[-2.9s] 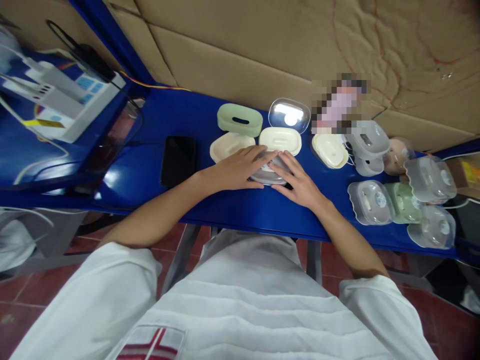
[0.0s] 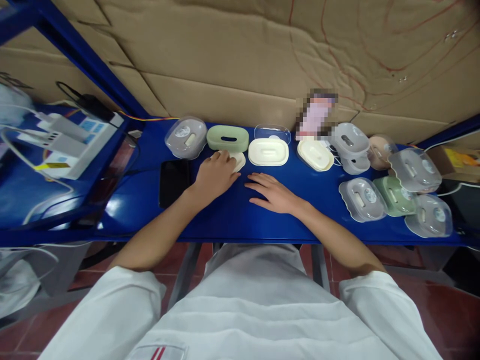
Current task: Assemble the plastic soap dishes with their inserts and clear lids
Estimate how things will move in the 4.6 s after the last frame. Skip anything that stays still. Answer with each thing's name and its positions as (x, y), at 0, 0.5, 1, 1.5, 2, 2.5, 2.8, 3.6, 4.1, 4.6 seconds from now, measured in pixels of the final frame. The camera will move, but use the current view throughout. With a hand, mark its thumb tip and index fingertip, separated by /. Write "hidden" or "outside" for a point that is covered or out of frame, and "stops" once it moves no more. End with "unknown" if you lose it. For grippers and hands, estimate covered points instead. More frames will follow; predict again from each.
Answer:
green soap dish body: (228, 138) (228, 138) (228, 138) (228, 141) (237, 147) (245, 171) (256, 183) (261, 185) (257, 186) (259, 190)
cream soap dish insert: (231, 162) (249, 177) (250, 175) (240, 171) (240, 171) (240, 171) (260, 194) (265, 188) (261, 186) (260, 188)
clear lid with sticker: (272, 134) (272, 134) (272, 134) (272, 134) (272, 134) (272, 134) (272, 134) (272, 134) (266, 137) (270, 170)
cream soap dish insert: (269, 152) (275, 153) (281, 153) (282, 159) stops
left hand: (239, 171)/(234, 167) (248, 192)/(253, 186) (246, 189)/(250, 184) (229, 157)/(232, 143) (232, 157)/(234, 155) (241, 186)/(244, 178) (249, 196)/(254, 190) (257, 200)/(258, 196) (255, 177)/(260, 162) (256, 179)/(258, 167)
right hand: (251, 199)/(244, 186) (268, 172)/(265, 161) (280, 169)/(270, 163) (269, 177)/(263, 167) (258, 187)/(254, 177) (259, 184)/(253, 170) (266, 202)/(265, 191) (279, 186)/(269, 180) (280, 142)/(278, 146) (290, 165)/(282, 152)

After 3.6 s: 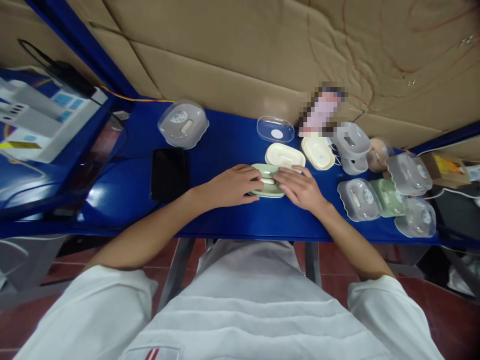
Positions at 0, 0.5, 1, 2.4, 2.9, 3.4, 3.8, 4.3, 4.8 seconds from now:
green soap dish body: (265, 181) (264, 181) (262, 183) (256, 179) (247, 161) (226, 135) stops
clear lid with sticker: (275, 129) (271, 130) (274, 165) (256, 174) (247, 157) (226, 129) stops
cream soap dish insert: (285, 157) (285, 157) (285, 157) (285, 157) (287, 154) (264, 174) (256, 165) (253, 163) (253, 160)
cream soap dish insert: (318, 151) (318, 151) (318, 151) (318, 151) (318, 151) (318, 145) (317, 146) (320, 137) (283, 200)
left hand: (257, 196)/(258, 192) (258, 172)/(264, 156) (258, 175)/(261, 162) (253, 192)/(264, 158) (245, 177)/(252, 150) (256, 188)/(266, 174) (250, 179)/(257, 173) (249, 175)/(258, 167) (261, 200)/(266, 196)
right hand: (280, 183)/(270, 176) (286, 137)/(282, 141) (296, 162)/(286, 147) (263, 192)/(260, 161) (268, 180)/(267, 153) (299, 157)/(299, 146) (309, 152)/(309, 152) (322, 145)/(316, 145) (309, 153)/(305, 153)

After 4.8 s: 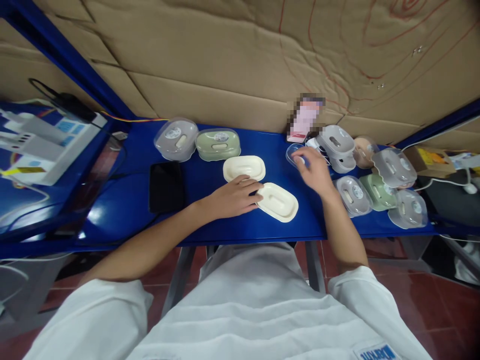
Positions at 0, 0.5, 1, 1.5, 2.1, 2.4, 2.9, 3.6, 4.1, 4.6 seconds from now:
cream soap dish insert: (277, 202) (269, 197) (266, 200) (269, 200) (267, 193) (266, 192) hidden hidden hidden hidden
gray soap dish body: (336, 140) (335, 140) (273, 180) (269, 193) (267, 192) (266, 192) (268, 192) (266, 193) (259, 195) (259, 193)
clear lid with sticker: (299, 156) (299, 156) (299, 156) (299, 156) (301, 156) (282, 166) (276, 187) (266, 189) (260, 191) (259, 189)
left hand: (256, 204)/(261, 200) (255, 208)/(259, 197) (258, 202)/(265, 186) (257, 207)/(260, 200) (255, 206)/(254, 201) (258, 203)/(262, 190) (261, 200)/(273, 198) (260, 208)/(264, 194) (253, 206)/(261, 193) (255, 206)/(259, 189)
right hand: (297, 157)/(294, 157) (334, 145)/(332, 141) (282, 191)/(276, 186) (274, 213)/(270, 204) (295, 169)/(301, 156) (292, 172)/(294, 159) (299, 172)/(282, 174) (270, 207)/(261, 185) (264, 210)/(255, 190) (265, 207)/(256, 188)

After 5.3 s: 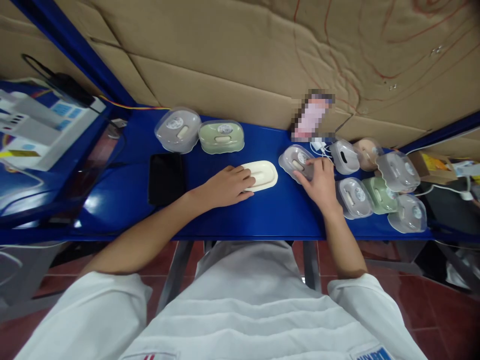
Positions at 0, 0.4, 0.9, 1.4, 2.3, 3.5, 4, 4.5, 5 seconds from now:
cream soap dish insert: (258, 176) (263, 184) (264, 184) (264, 181) (264, 185) (269, 177) stops
gray soap dish body: (298, 163) (275, 143) stops
clear lid with sticker: (298, 159) (276, 139) stops
gray soap dish body: (344, 157) (347, 154) (334, 162) (332, 160) (264, 174) (270, 176) stops
clear lid with sticker: hidden hidden (342, 147) (342, 147) (342, 147) (341, 149) (335, 148) stops
left hand: (250, 192)/(248, 187) (252, 198)/(252, 194) (251, 195)/(251, 194) (248, 190)/(249, 189) (250, 188)/(261, 178) (252, 187)/(260, 182) stops
right hand: (293, 171)/(302, 161) (317, 160)/(327, 148) (323, 157)/(327, 149) (313, 164)/(321, 153) (276, 193)/(261, 186) (326, 159)/(335, 143) (330, 158)/(338, 149) (331, 153)/(335, 151) (330, 152)/(335, 144)

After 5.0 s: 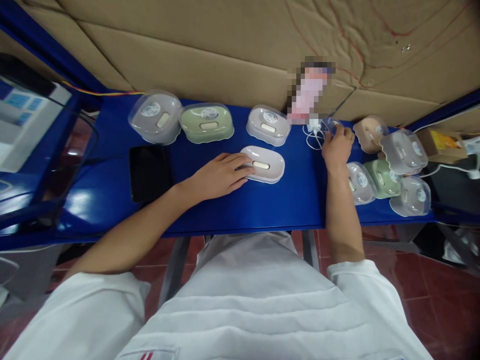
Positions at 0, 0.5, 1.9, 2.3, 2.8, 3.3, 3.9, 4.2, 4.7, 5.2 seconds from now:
large gray soap dish body: (156, 119) (156, 119) (156, 119) (156, 119) (156, 119) (156, 119) (156, 119) (156, 115) (172, 122) (176, 119)
large clear lid: (155, 115) (155, 115) (155, 115) (155, 115) (155, 115) (155, 115) (155, 115) (155, 110) (168, 109) (182, 109)
gray soap dish body: (269, 127) (269, 127) (269, 127) (269, 127) (269, 127) (269, 127) (269, 127) (265, 128) (265, 137) (269, 138)
gray soap dish body: (263, 164) (260, 165) (257, 164) (257, 163) (251, 163) (249, 162) (246, 165) stops
clear lid with sticker: (333, 129) (287, 141) (257, 159) (257, 159) (251, 159) (248, 158) (245, 161) stops
left hand: (246, 178)/(255, 173) (249, 177)/(260, 150) (247, 174)/(258, 159) (245, 173)/(257, 160) (241, 173)/(249, 161) (239, 172)/(245, 162) (240, 166)/(242, 153) (177, 122)/(164, 96) (170, 115)/(160, 101) (191, 134)/(184, 120)
right hand: (331, 134)/(336, 126) (297, 154)/(290, 142) (261, 181)/(267, 150) (258, 181)/(264, 151) (255, 179)/(258, 149) (255, 178)/(253, 150) (256, 176)/(254, 151) (263, 131)/(265, 113) (270, 134)/(264, 115) (232, 141)/(212, 116)

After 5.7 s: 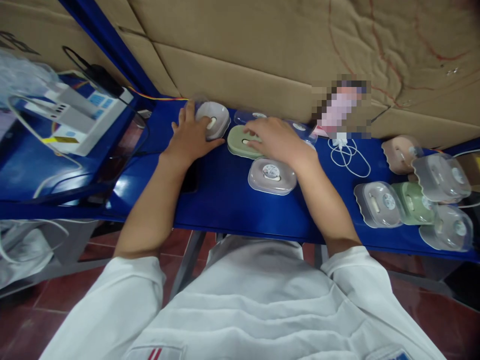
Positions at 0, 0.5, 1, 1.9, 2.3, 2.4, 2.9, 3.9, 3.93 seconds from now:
large gray soap dish body: (211, 121) (219, 124) (233, 105) (255, 131) stops
green soap dish body: (247, 142) (249, 141) (249, 139) (246, 154) stops
gray soap dish body: (306, 152) (306, 152) (306, 152) (298, 153) stops
gray soap dish body: (272, 177) (272, 177) (272, 177) (281, 185) (282, 187) (282, 185) (285, 186) (306, 200) (307, 201)
clear lid with sticker: (271, 173) (271, 173) (271, 173) (281, 182) (282, 182) (282, 179) (286, 177) stops
left hand: (227, 141)/(212, 122) (225, 133)/(217, 125) (227, 129)/(230, 113) (273, 195)/(282, 181) (277, 201)/(287, 187) (278, 199)/(287, 185) (282, 192)/(287, 180) (282, 208)/(289, 210) (284, 214)/(289, 216)
right hand: (251, 143)/(245, 134) (252, 152)/(250, 147) (254, 144)/(250, 146) (298, 168)/(289, 156) (305, 160)/(294, 150) (309, 172)/(296, 165) (278, 221)/(270, 205) (309, 215)/(300, 202) (312, 215)/(303, 202)

